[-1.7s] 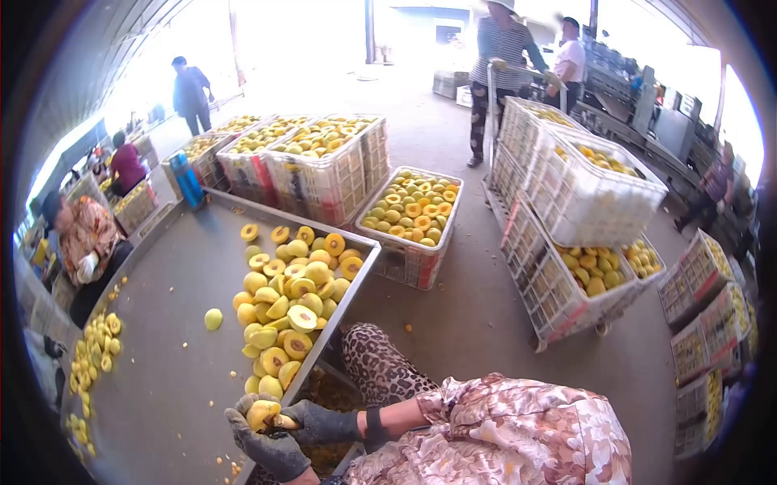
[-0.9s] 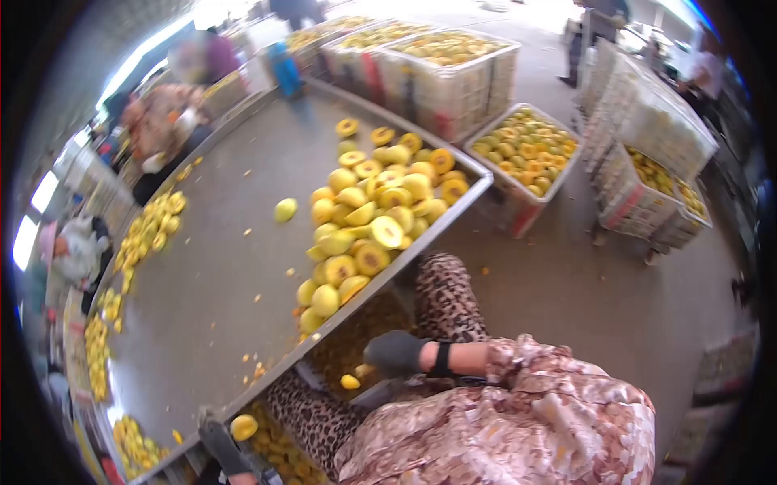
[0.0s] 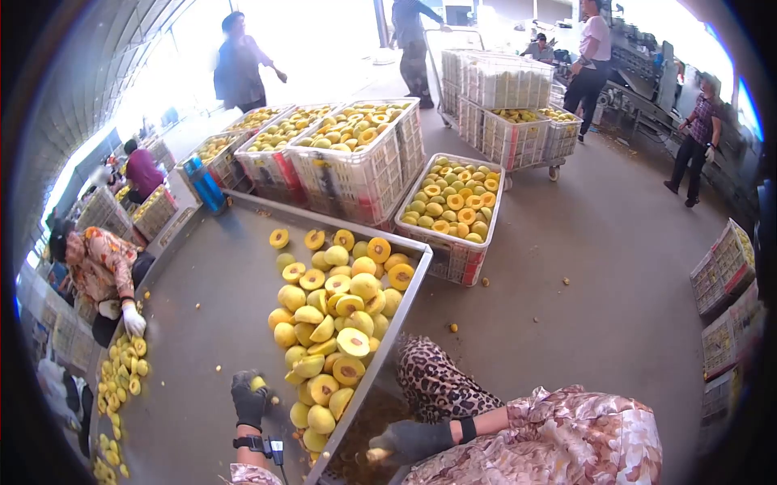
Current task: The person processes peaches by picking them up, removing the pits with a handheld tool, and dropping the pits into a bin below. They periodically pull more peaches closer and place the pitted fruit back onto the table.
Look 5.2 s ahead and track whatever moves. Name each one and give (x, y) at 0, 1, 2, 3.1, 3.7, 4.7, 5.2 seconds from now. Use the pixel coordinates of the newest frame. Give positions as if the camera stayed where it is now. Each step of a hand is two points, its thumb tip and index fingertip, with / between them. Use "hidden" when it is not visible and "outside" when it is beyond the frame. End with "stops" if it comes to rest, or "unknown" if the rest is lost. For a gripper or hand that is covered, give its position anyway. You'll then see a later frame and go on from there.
wooden-handled pitting tool: (376, 455) (346, 484) outside (361, 451) (360, 451) (382, 448) (376, 438)
yellow peach half: (259, 386) outside hidden hidden hidden hidden hidden
yellow peach half: (300, 415) (300, 415) (300, 415) (326, 445) (355, 469) (363, 453) (365, 434)
left hand: (262, 387)/(253, 371) outside/(307, 479) outside (316, 447)/(312, 435) (328, 474)/(340, 446) (335, 461)/(340, 440) (361, 438)/(334, 425)
right hand: (379, 461)/(385, 454) outside outside (366, 471)/(368, 469) (360, 462)/(352, 455) (377, 458)/(369, 453) (372, 450)/(366, 447)

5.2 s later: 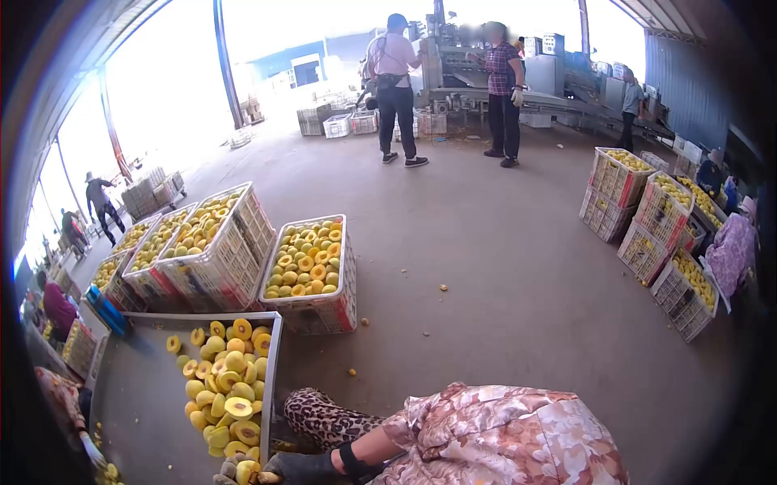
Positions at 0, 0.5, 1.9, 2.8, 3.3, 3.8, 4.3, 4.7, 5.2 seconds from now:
wooden-handled pitting tool: (267, 478) outside outside outside outside outside outside (255, 445) outside
yellow peach half: (248, 472) outside hidden hidden hidden hidden hidden hidden hidden
yellow peach half: hidden hidden (232, 464) (232, 464) (232, 464) (232, 464) (232, 464) (235, 465) outside
left hand: (240, 473)/(224, 469) outside outside outside outside unknown
right hand: outside outside outside outside outside outside outside (259, 468)/(261, 472) outside

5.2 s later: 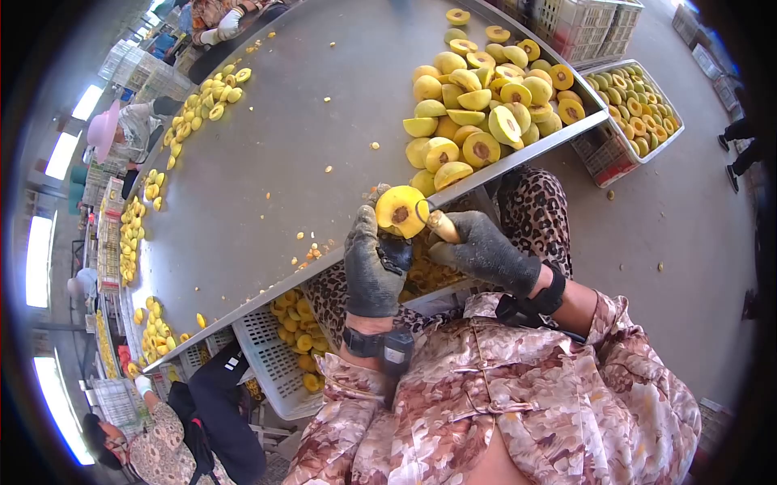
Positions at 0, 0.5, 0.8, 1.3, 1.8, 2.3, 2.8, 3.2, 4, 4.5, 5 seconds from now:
wooden-handled pitting tool: (438, 223) (427, 248) (416, 242) (408, 249) (412, 236) (418, 244) (406, 269) (452, 284) (443, 259) (553, 193) (561, 188)
yellow peach half: (401, 211) (399, 228) (385, 233) (384, 231) (391, 221) (400, 229) (387, 246) (445, 265) hidden hidden hidden
yellow peach half: (458, 17) (458, 17) (458, 17) (458, 17) (458, 17) (458, 17) (458, 17) (458, 17) (458, 17) (458, 17) (457, 38)
left hand: (365, 211)/(388, 190) (356, 219)/(394, 198) (340, 226)/(374, 205) (333, 225)/(369, 208) (342, 220)/(373, 202) (350, 223)/(386, 206) (330, 229)/(381, 232) (444, 299)/(477, 260) (246, 237)/(251, 226) (447, 15)/outside (468, 38)/(470, 35)
right hand: (432, 245)/(428, 233) (426, 277)/(421, 270) (417, 265)/(416, 259) (399, 264)/(399, 259) (394, 253)/(393, 243) (408, 264)/(409, 257) (388, 285)/(377, 277) (416, 313)/(386, 275) (455, 266)/(460, 263) (540, 209)/(526, 215) (551, 205)/(533, 212)

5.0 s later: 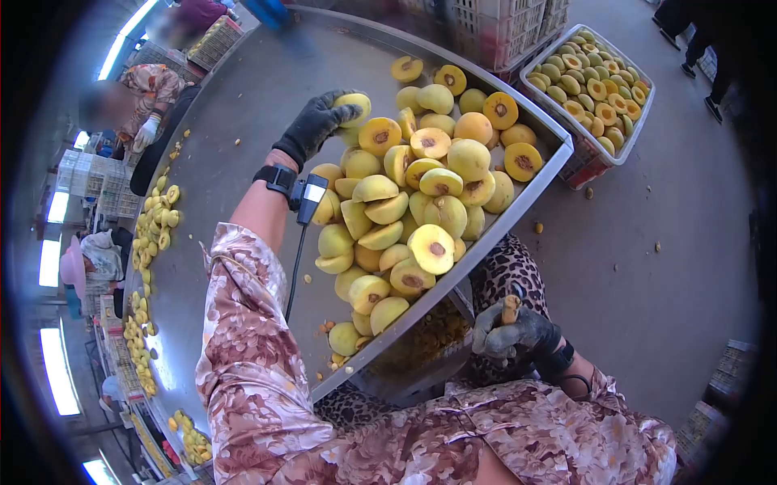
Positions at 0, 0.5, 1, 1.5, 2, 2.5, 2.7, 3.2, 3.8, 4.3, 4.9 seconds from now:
wooden-handled pitting tool: (510, 308) (486, 334) (387, 385) (383, 383) (399, 396) (428, 426) (404, 419) (402, 407) (400, 397) (426, 379) (294, 366)
yellow peach half: (352, 109) (408, 320) (358, 360) (359, 375) (380, 386) (416, 442) (400, 458) (380, 462) hidden hidden hidden
orange-yellow peach half: hidden hidden hidden hidden hidden hidden hidden hidden (306, 234) (299, 224) (282, 412)
left hand: (360, 113)/(365, 101) (429, 353)/(403, 321) (315, 386)/(340, 356) (328, 404)/(334, 369) (345, 405)/(362, 384) (406, 482)/(403, 443) outside/(402, 459) (326, 478)/(367, 470) (240, 389)/(236, 368) (306, 227)/(300, 200) (296, 409)/(279, 375)
right hand: (495, 343)/(478, 344) (463, 367)/(442, 358) (392, 407)/(391, 389) (380, 401)/(382, 390) (394, 411)/(397, 398) (412, 450)/(412, 441) (402, 440)/(404, 432) (389, 464)/(366, 439) (405, 405)/(420, 395) (426, 392)/(436, 387) (297, 392)/(298, 375)

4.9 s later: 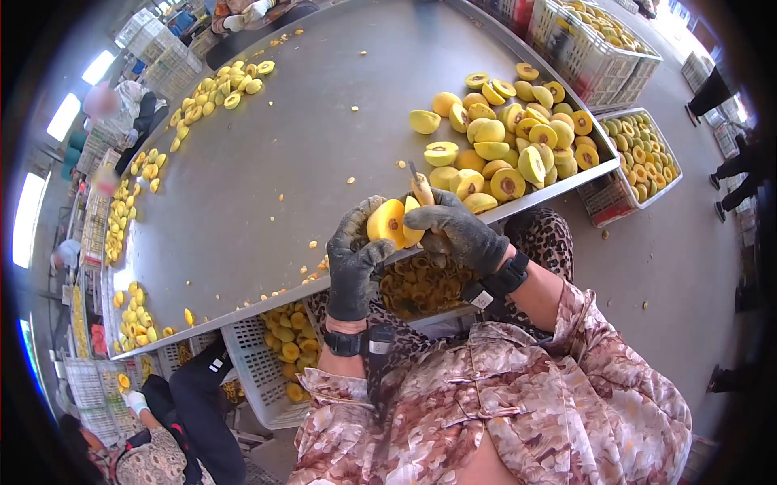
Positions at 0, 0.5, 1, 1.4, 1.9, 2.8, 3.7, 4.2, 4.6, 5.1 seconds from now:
wooden-handled pitting tool: (420, 187) (404, 201) (428, 220) (435, 249) (432, 261) (452, 298) (447, 259) (484, 236) (505, 236) (525, 263)
orange-yellow peach half: (386, 224) (326, 241) (400, 229) (418, 248) (416, 262) (450, 309) (467, 275) (497, 227) (568, 244) (596, 272)
left hand: (390, 237)/(377, 204) (321, 252)/(321, 221) (392, 241)/(382, 201) (372, 233)/(408, 210) (371, 243)/(407, 221) (404, 244)/(435, 222) (405, 234)/(427, 221) (465, 219)/(433, 193) (516, 245)/(491, 184) (529, 205)/(553, 216)
right hand: (414, 209)/(401, 209) (402, 220)/(408, 201) (427, 242)/(423, 249) (435, 267)/(430, 261) (430, 278)/(419, 270) (450, 311)/(415, 304) (440, 271)/(420, 280) (475, 302)/(467, 247) (498, 275)/(489, 253) (527, 276)/(503, 262)

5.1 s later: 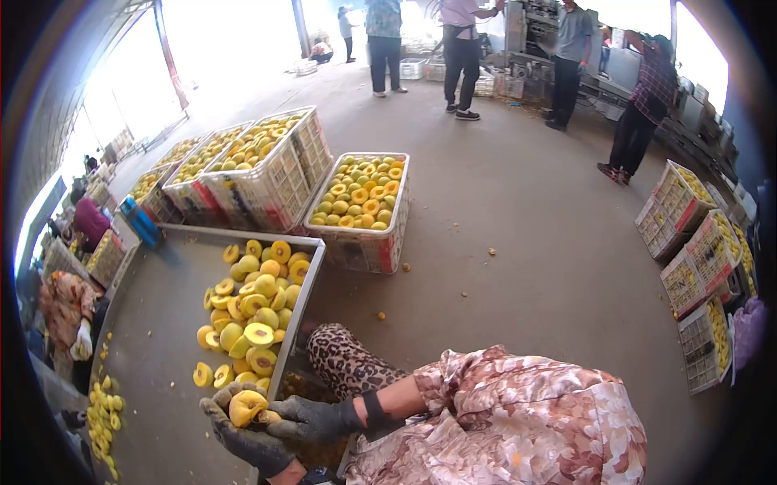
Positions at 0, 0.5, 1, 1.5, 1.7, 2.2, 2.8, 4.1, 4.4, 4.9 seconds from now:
wooden-handled pitting tool: (267, 416) (272, 424) (265, 432) (276, 462) (276, 462) (278, 463) (289, 454) (279, 457) (269, 454) (243, 461)
orange-yellow peach half: (248, 407) (247, 415) (241, 434) (246, 464) (244, 475) (244, 470) hidden hidden hidden hidden
greenish-yellow peach half: (227, 427) (227, 427) (227, 427) (227, 427) (227, 427) (227, 427) (228, 427) (258, 462) (248, 453) (214, 465)
left hand: (206, 406)/(228, 393) (209, 419)/(232, 407) (226, 420)/(212, 398) (199, 461)/(218, 445) (204, 478)/(228, 467) outside/(227, 466) (234, 439)/(221, 419) (233, 465)/(248, 446) (224, 463)/(234, 442) (188, 473)/(197, 445)
right hand: (267, 424)/(260, 425) (272, 439)/(264, 443) (264, 433)/(251, 439) (276, 476)/(263, 477) outside (290, 477)/(274, 468) (293, 456)/(302, 450) (289, 470)/(280, 468) (270, 465)/(264, 466) (248, 476)/(237, 474)

